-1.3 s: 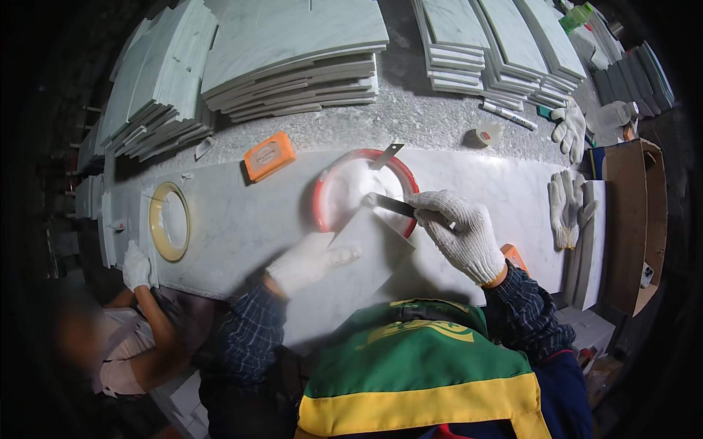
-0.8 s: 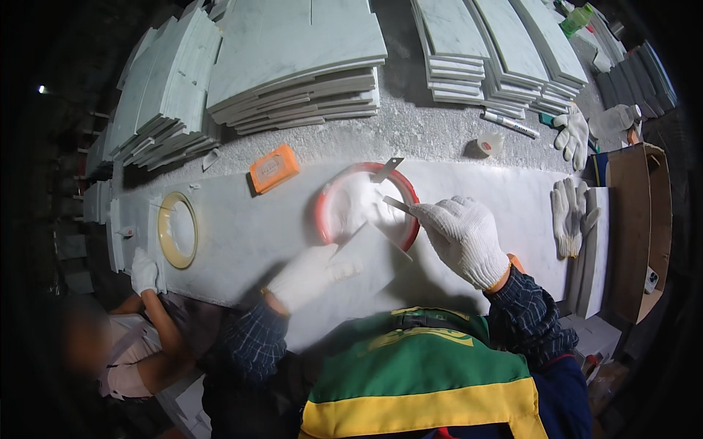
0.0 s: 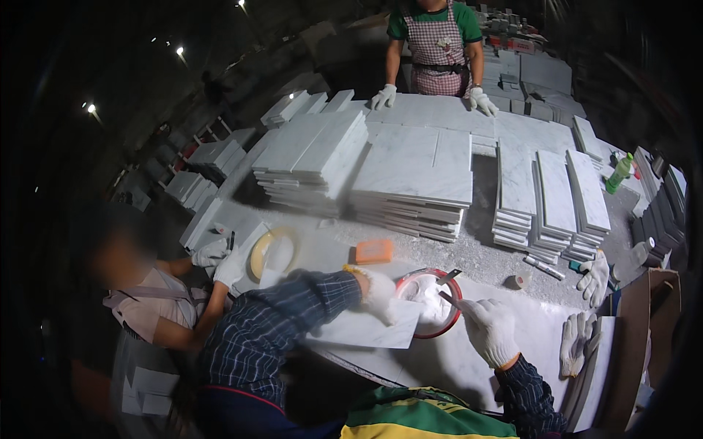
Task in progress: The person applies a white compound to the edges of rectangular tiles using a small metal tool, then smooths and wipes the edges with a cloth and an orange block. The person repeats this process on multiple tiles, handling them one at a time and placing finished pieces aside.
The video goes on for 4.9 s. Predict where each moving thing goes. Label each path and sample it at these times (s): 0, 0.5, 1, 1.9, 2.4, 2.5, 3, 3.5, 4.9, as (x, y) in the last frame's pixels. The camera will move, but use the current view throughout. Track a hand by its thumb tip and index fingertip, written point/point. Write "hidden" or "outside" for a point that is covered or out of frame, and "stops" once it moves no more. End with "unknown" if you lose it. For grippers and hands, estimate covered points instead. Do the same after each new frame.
white rectangular marble tile: (349, 318) (365, 360) (386, 377) (418, 376) (419, 374) (420, 374) (407, 368) (414, 377) (408, 374)
small flat metal blade tool: (455, 303) (478, 364) (531, 351) (505, 410) (457, 398) (457, 398) (461, 412) (498, 415) (464, 381)
orange block with label: (519, 379) (519, 379) (515, 363) (532, 343) stops
left hand: (391, 326)/(374, 309) (394, 356)/(385, 349) (417, 387)/(414, 377) (448, 395)/(444, 372) (455, 385)/(457, 368) (455, 385)/(459, 368) (416, 374)/(414, 340) (435, 413)/(446, 383) (416, 399)/(429, 368)
right hand: (468, 314)/(462, 306) (486, 378)/(485, 370) (533, 368)/(534, 356) (509, 423)/(509, 412) (464, 414)/(461, 402) (464, 414)/(461, 402) (472, 427)/(467, 415) (490, 430)/(487, 421) (476, 385)/(468, 376)

